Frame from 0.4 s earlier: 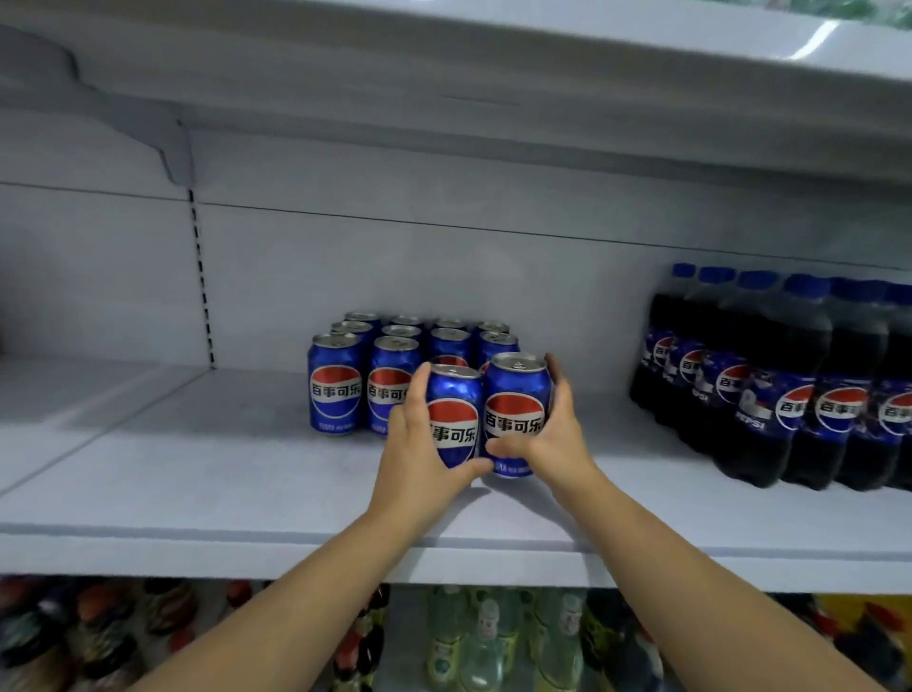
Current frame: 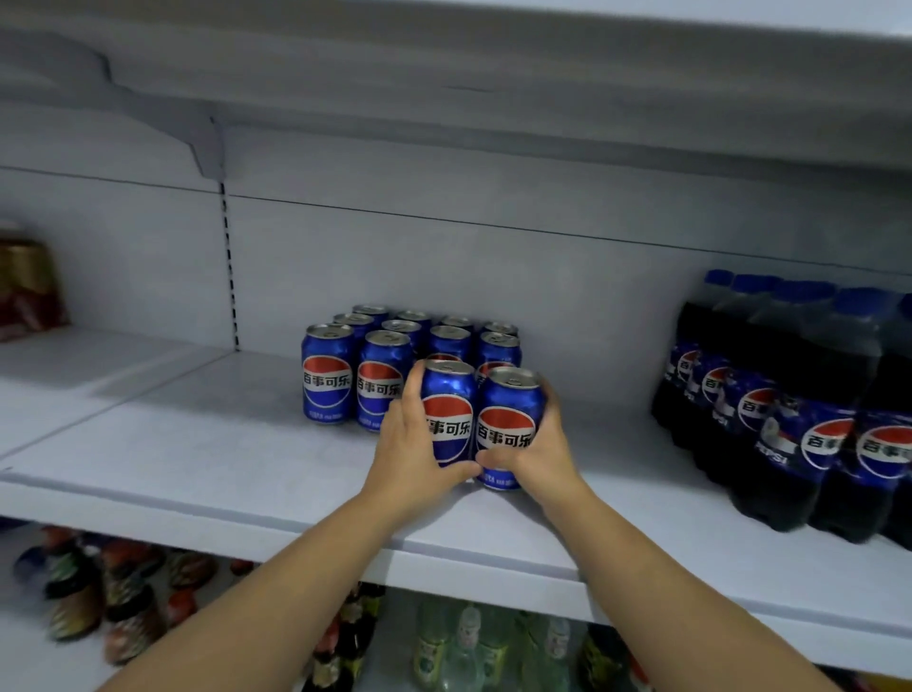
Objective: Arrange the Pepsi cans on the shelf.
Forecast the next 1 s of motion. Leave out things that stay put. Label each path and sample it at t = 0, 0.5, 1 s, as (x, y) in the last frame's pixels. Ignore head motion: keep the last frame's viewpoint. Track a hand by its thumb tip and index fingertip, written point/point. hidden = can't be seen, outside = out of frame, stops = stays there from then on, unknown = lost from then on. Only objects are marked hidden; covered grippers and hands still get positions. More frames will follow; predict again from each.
blue Pepsi can: (447, 412) (451, 409) (446, 385)
blue Pepsi can: (507, 427) (507, 423) (495, 396)
left hand: (488, 466)/(425, 353) (466, 451)/(419, 358) (444, 411)/(412, 341)
right hand: (476, 468)/(515, 379) (486, 460)/(526, 366) (473, 430)/(508, 352)

